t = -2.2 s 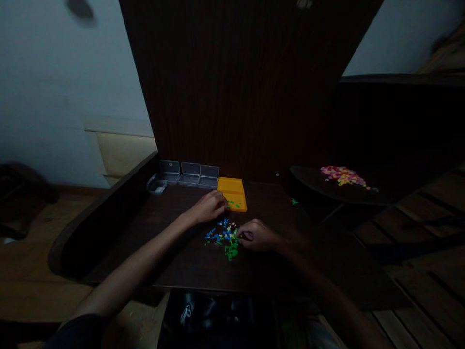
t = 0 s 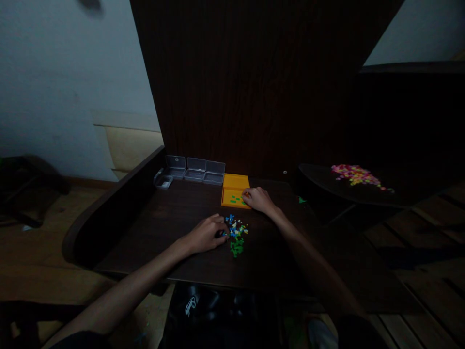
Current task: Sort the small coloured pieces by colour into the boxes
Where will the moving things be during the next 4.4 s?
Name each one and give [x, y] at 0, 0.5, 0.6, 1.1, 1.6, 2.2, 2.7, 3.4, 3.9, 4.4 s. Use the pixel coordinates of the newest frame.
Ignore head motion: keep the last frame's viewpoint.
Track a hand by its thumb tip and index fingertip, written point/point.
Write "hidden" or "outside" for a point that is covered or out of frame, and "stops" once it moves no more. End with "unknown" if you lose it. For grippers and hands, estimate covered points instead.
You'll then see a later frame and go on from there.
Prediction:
small green piece: hidden hidden hidden hidden [243, 240] [246, 223] [248, 193] [246, 196] hidden hidden
left hand: [228, 237]/[228, 238] [227, 235]/[229, 236] [226, 236]/[228, 237] [231, 209]/[231, 212] [229, 198]/[229, 202] [227, 204]/[230, 205] [223, 244]/[226, 243] [229, 249]/[232, 248] [233, 236]/[232, 238] [231, 200]/[231, 202]
right hand: [244, 197]/[243, 196] [244, 227]/[240, 227] [245, 234]/[240, 234] [245, 245]/[243, 246] [246, 241]/[244, 242] [248, 225]/[246, 225] [249, 193]/[247, 193] [248, 195]/[246, 194] [249, 212]/[248, 213] [247, 242]/[244, 241]

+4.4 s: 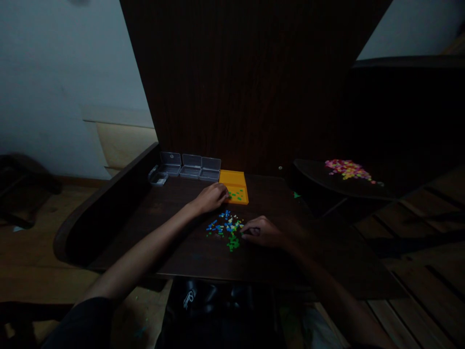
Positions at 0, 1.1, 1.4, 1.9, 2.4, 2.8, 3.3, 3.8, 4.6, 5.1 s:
small green piece: hidden [245, 212] [247, 196] [241, 190] [240, 192] hidden hidden hidden hidden hidden
small green piece: hidden hidden hidden hidden [231, 227] [230, 197] [230, 195] hidden hidden hidden
small green piece: hidden hidden hidden hidden hidden hidden hidden [235, 239] [240, 207] [240, 189]
left hand: [227, 196]/[227, 197] [227, 199]/[228, 200] [227, 233]/[229, 235] [229, 240]/[231, 244] [230, 229]/[231, 231] [229, 198]/[229, 199] [228, 193]/[230, 194] unknown
right hand: [243, 237]/[240, 235] [247, 213]/[244, 213] [248, 197]/[245, 197] [243, 190]/[241, 189] [242, 191]/[240, 192] [236, 219]/[236, 220] [238, 248]/[235, 245] [239, 246]/[235, 243] [241, 208]/[241, 208] [242, 189]/[240, 189]

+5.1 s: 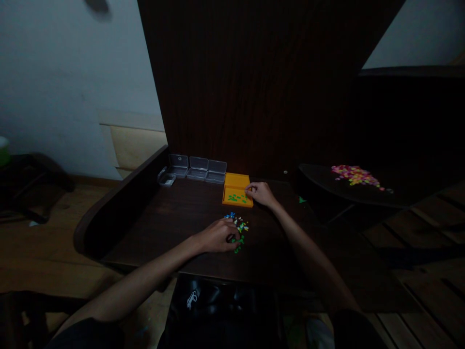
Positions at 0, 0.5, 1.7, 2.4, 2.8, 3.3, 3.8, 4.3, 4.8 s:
small green piece: hidden [240, 232] [234, 197] hidden hidden hidden hidden hidden hidden
small green piece: hidden hidden [242, 239] [248, 208] [244, 192] [241, 193] [241, 193] hidden hidden
left hand: [238, 245]/[238, 245] [241, 232]/[240, 233] [233, 196]/[233, 198] [236, 208]/[237, 210] [235, 235]/[236, 235] [234, 235]/[234, 238] [235, 236]/[235, 238] [237, 228]/[235, 230] [234, 192]/[233, 194]
right hand: [247, 191]/[245, 191] [247, 195]/[245, 194] [243, 240]/[242, 239] [249, 209]/[248, 208] [245, 191]/[244, 192] [242, 193]/[241, 192] [242, 194]/[241, 193] [245, 192]/[243, 193] [243, 226]/[239, 227]

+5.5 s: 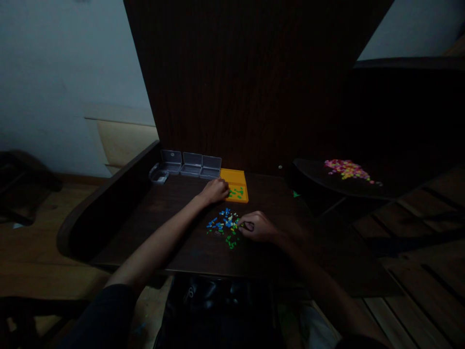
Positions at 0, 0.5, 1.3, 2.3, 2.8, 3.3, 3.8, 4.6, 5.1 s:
small green piece: hidden [238, 226] [240, 188] [240, 193] hidden hidden hidden hidden hidden
small green piece: hidden hidden hidden [231, 231] [232, 203] [230, 188] [227, 191] hidden hidden
small green piece: hidden hidden hidden hidden hidden hidden [236, 235] [238, 201] [235, 190]
left hand: [228, 191]/[227, 192] [230, 207]/[230, 208] [232, 233]/[233, 234] [230, 232]/[231, 233] [232, 206]/[231, 205] [227, 187]/[229, 186] [226, 189]/[228, 187] [234, 236]/[235, 236] [231, 235]/[235, 238]
right hand: [241, 229]/[237, 229] [239, 226]/[238, 228] [240, 188]/[238, 188] [241, 192]/[239, 193] [238, 215]/[235, 215] [238, 237]/[235, 234] [237, 237]/[236, 237] [239, 201]/[238, 202] [236, 190]/[234, 190]

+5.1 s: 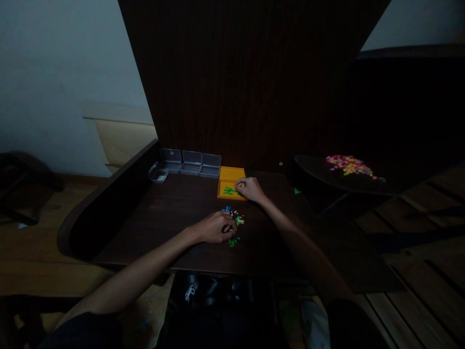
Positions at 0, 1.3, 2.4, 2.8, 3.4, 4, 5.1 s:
small green piece: [235, 231] [231, 186] hidden hidden hidden hidden hidden
small green piece: hidden hidden [240, 217] [239, 188] [237, 189] hidden hidden
small green piece: hidden hidden hidden hidden [227, 232] [228, 197] [229, 190]
left hand: [232, 233]/[235, 236] [230, 184]/[230, 184] [230, 213]/[231, 213] [224, 237]/[229, 238] [224, 233]/[227, 237] [227, 196]/[227, 197] [227, 188]/[229, 189]
right hand: [236, 187]/[235, 188] [240, 233]/[235, 230] [241, 220]/[240, 220] [240, 189]/[238, 189] [239, 188]/[236, 186] [238, 202]/[235, 202] [231, 233]/[228, 234]

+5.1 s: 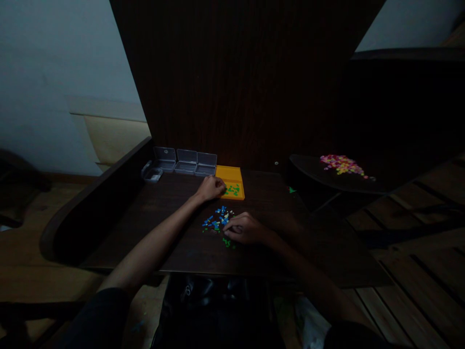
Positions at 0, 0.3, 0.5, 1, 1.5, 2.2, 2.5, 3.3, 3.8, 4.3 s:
small green piece: [225, 231] [230, 212] [235, 198] [231, 185] [231, 189] hidden hidden hidden hidden hidden
small green piece: hidden hidden hidden hidden [233, 246] [228, 183] [228, 181] [224, 189] hidden hidden
small green piece: hidden hidden hidden hidden hidden hidden hidden [229, 240] [232, 213] [230, 186]
left hand: [223, 187]/[224, 188] [225, 188]/[225, 190] [228, 206]/[228, 207] [235, 255]/[233, 252] [234, 249]/[230, 249] [228, 184]/[228, 182] [228, 181]/[229, 181] [224, 188]/[224, 189] [217, 189]/[221, 189] [224, 231]/[229, 230]
right hand: [227, 234]/[224, 234] [232, 215]/[230, 214] [236, 199]/[234, 199] [232, 185]/[228, 184] [232, 190]/[230, 189] [232, 235]/[229, 234] [233, 245]/[230, 242] [231, 242]/[229, 242] [233, 213]/[232, 214] [231, 186]/[229, 187]

